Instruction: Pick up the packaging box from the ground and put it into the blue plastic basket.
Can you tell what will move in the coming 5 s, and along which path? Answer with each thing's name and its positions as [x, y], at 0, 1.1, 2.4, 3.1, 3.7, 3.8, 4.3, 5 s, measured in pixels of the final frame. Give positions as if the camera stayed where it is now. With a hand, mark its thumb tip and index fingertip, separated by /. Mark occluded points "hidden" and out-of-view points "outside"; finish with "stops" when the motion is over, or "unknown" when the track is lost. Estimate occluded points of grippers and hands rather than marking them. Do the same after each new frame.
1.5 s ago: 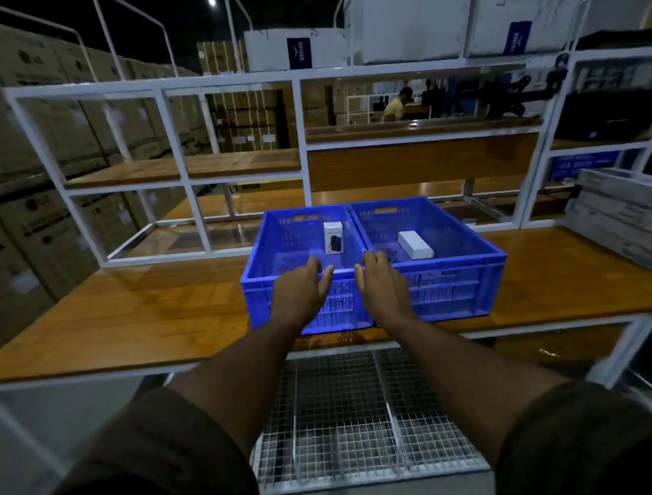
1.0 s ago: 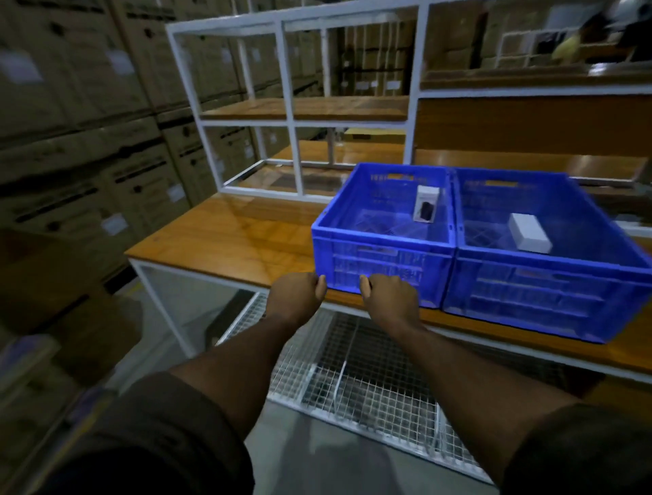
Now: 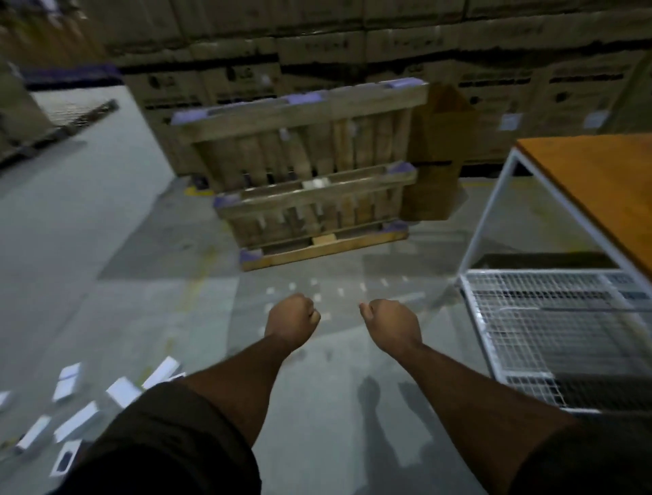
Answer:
left hand: [308, 311]/[300, 323] outside outside outside outside outside outside outside
right hand: [362, 302]/[371, 325] [6, 480]/[20, 477] outside outside outside outside outside outside

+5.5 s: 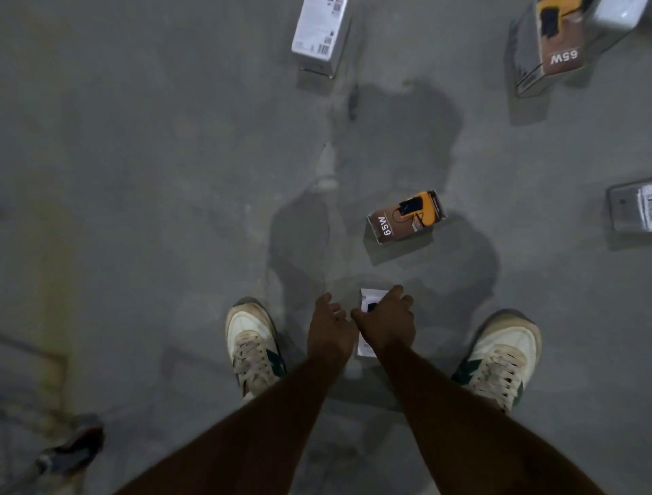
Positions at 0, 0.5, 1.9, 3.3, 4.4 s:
white Halley 20K box with orange side: [372, 318] [367, 274] hidden hidden hidden
left hand: [343, 317]/[330, 296] [377, 280]/[357, 272] unknown
right hand: [351, 307]/[393, 290] [416, 226]/[414, 225] unknown

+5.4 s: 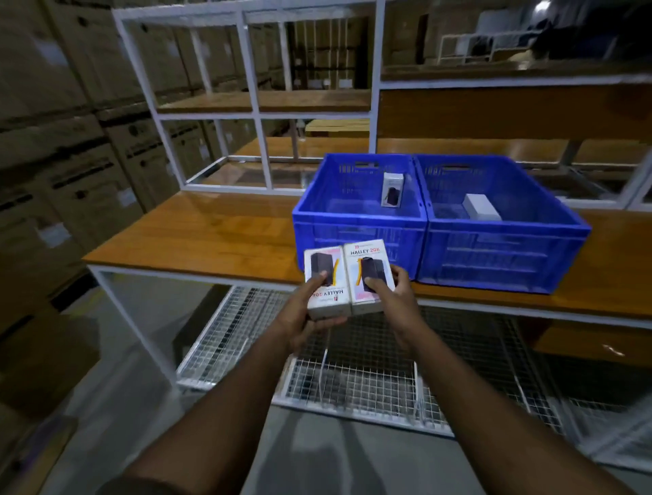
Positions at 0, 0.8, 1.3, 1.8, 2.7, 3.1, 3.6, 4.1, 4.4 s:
white Halley 20K box with orange side: [327, 281] [340, 204] [341, 223] hidden hidden hidden hidden hidden hidden
orange and white 65W Halley box: [369, 274] [362, 206] [357, 218] [362, 212] hidden hidden hidden hidden hidden
left hand: [328, 278]/[336, 283] [343, 202]/[325, 198] [349, 216]/[331, 217] [298, 179]/[295, 183] [193, 425]/[194, 432] outside unknown
right hand: [368, 279]/[381, 268] [360, 212]/[376, 204] [346, 225]/[366, 229] [311, 192]/[315, 193] [230, 386]/[234, 385] outside unknown

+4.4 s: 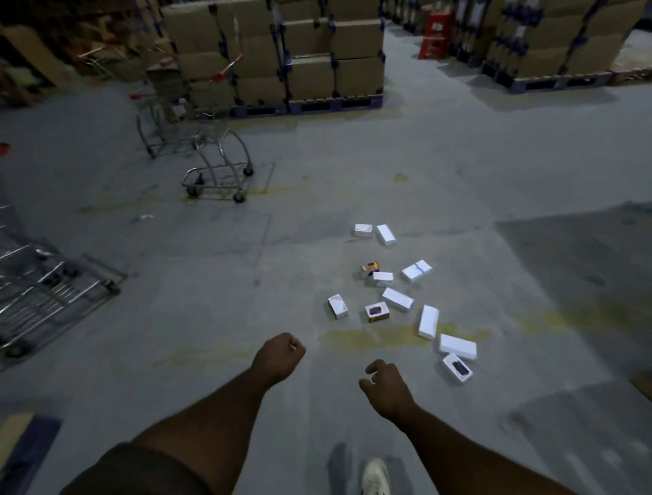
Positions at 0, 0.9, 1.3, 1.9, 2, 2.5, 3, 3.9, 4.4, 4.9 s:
white Halley 20K box with barcode label: [337, 306] [337, 306] [337, 306] [337, 306] [337, 306] [337, 306] [335, 301] [336, 310] [359, 271] [355, 263]
left hand: [303, 347]/[299, 354] [292, 223]/[289, 224] [311, 200]/[307, 200] [355, 193]/[355, 192] [358, 198]/[360, 198] [355, 240]/[357, 240] [345, 279]/[350, 276] [346, 282]/[346, 280] [366, 265]/[361, 265] [360, 255]/[356, 259]
right hand: [361, 378]/[368, 371] [322, 239]/[329, 240] [328, 212]/[334, 215] [361, 205]/[368, 211] [364, 209]/[371, 217] [351, 246]/[357, 253] [334, 288]/[346, 290] [335, 295]/[348, 302] [353, 259]/[361, 263] [363, 259]/[370, 273]

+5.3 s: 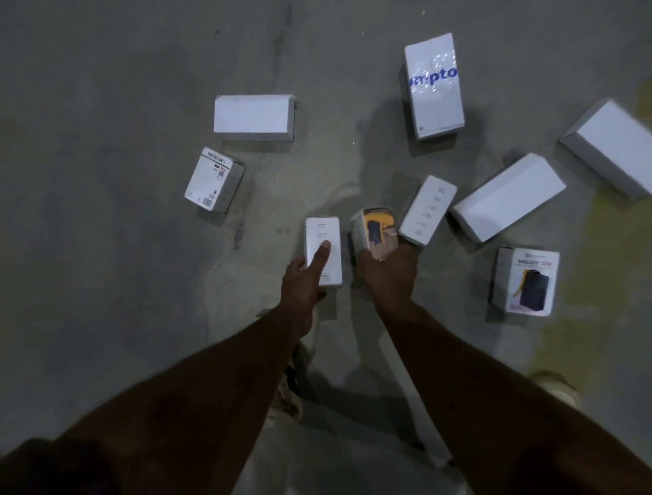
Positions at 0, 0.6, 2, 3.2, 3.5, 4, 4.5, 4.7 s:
white Halley 20K box with barcode label: [323, 251] outside hidden hidden hidden hidden hidden hidden

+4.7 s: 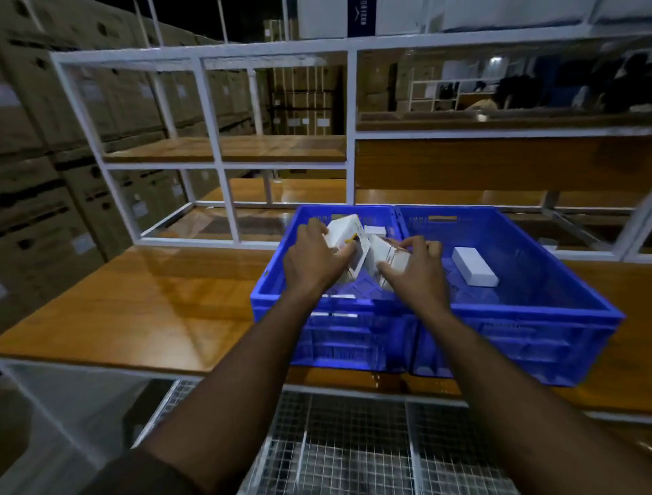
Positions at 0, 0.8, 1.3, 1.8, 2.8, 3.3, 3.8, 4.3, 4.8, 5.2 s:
white Halley 20K box with barcode label: [346, 243] hidden hidden [317, 284] hidden hidden hidden hidden hidden hidden
orange and white 65W box with barcode label: [387, 261] [371, 296] [381, 296] [392, 297] hidden hidden hidden hidden hidden hidden
left hand: [351, 243]/[324, 233] [327, 287]/[314, 284] [322, 269]/[308, 266] [245, 322]/[237, 325] unknown
right hand: [379, 262]/[403, 246] [364, 280]/[376, 280] [339, 274]/[347, 276] [266, 336]/[265, 328] unknown

